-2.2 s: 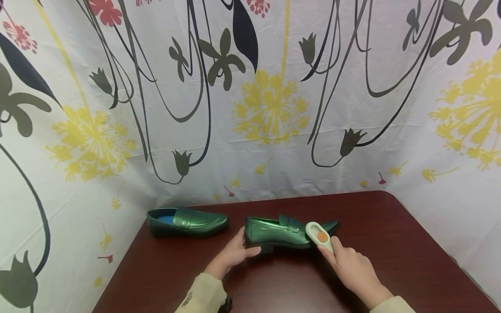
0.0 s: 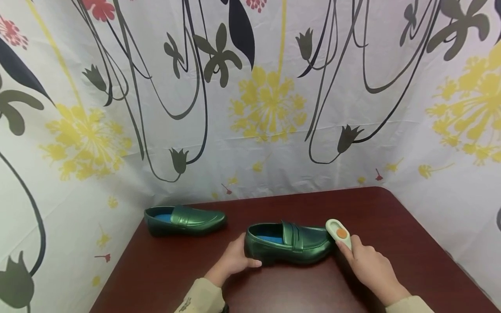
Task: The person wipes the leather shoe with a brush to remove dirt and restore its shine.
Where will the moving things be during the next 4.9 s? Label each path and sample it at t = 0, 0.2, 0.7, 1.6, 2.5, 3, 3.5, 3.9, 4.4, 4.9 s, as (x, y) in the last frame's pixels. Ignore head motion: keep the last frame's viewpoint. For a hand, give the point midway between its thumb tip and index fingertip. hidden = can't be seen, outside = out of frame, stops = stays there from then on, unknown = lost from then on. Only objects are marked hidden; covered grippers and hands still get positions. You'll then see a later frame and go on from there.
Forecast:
white and orange shoe brush: (341, 234) (329, 232) (304, 231) (309, 233) (325, 234) (337, 233) (346, 232) stops
left hand: (262, 247) (262, 249) (266, 242) (265, 240) (266, 240) (265, 240) (263, 239) (259, 235) stops
right hand: (350, 245) (337, 243) (312, 239) (317, 240) (333, 242) (346, 242) (356, 243) stops

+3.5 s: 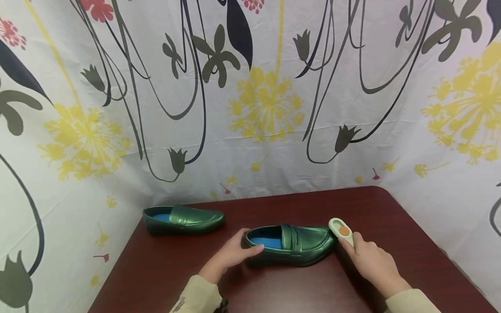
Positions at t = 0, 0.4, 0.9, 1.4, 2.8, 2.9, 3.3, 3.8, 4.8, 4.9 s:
green leather loafer: (289, 244) (289, 245) (290, 244) (290, 239) (288, 234) stops
white and orange shoe brush: (343, 231) (346, 232) (346, 233) (346, 232) (344, 228) (345, 228) (346, 230) (345, 229) (329, 221) (326, 222)
right hand: (353, 242) (356, 242) (355, 245) (355, 244) (353, 241) (353, 241) (354, 243) (353, 243) (336, 234) (334, 234)

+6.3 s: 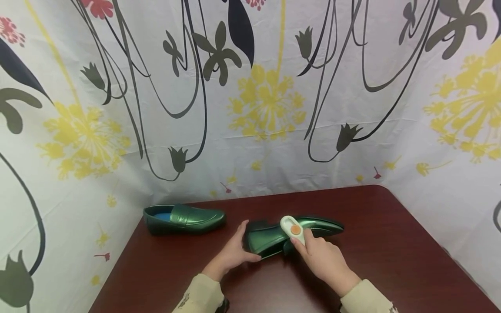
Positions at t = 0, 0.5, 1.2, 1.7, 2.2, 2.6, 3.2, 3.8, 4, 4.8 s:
white and orange shoe brush: (294, 230) (286, 234) (271, 241) (263, 242) (257, 245) (253, 242) (255, 237) (263, 231) (268, 229) (289, 222)
right hand: (304, 240) (296, 245) (282, 253) (274, 254) (268, 256) (266, 252) (267, 246) (274, 238) (279, 237) (300, 228)

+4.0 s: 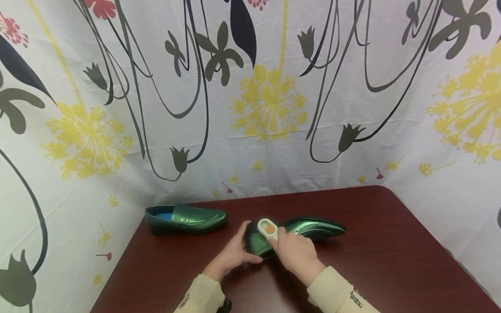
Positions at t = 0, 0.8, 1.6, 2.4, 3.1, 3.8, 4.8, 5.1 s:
white and orange shoe brush: (269, 230) (291, 222) (310, 224) (325, 224) (338, 228) (347, 231) (340, 230) (338, 229)
right hand: (281, 238) (302, 229) (321, 235) (337, 239) (349, 242) (356, 245) (349, 244) (347, 243)

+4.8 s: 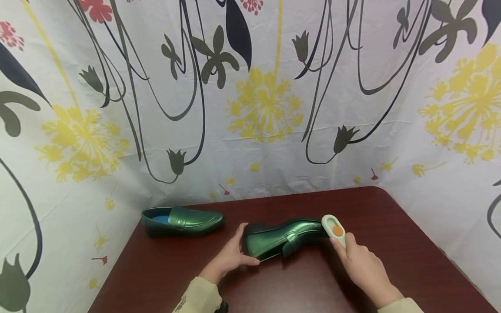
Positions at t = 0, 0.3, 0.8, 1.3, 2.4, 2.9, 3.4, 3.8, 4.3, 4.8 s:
white and orange shoe brush: (336, 230) (333, 229) (331, 228) (329, 228) (313, 227) (304, 229) (299, 231) (298, 231) (294, 233) (292, 234)
right hand: (344, 244) (342, 243) (340, 241) (338, 240) (322, 239) (314, 240) (309, 240) (307, 241) (303, 244) (302, 245)

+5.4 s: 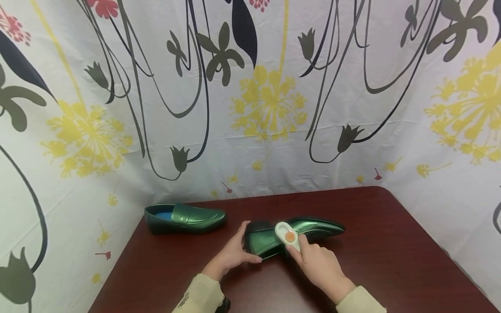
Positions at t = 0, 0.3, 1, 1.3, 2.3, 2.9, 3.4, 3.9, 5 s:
white and orange shoe brush: (288, 237) (286, 238) (277, 240) (271, 244) (259, 248) (258, 248) (259, 245) (261, 245) (270, 237)
right hand: (298, 246) (296, 247) (288, 251) (282, 254) (270, 258) (269, 258) (270, 256) (273, 254) (282, 247)

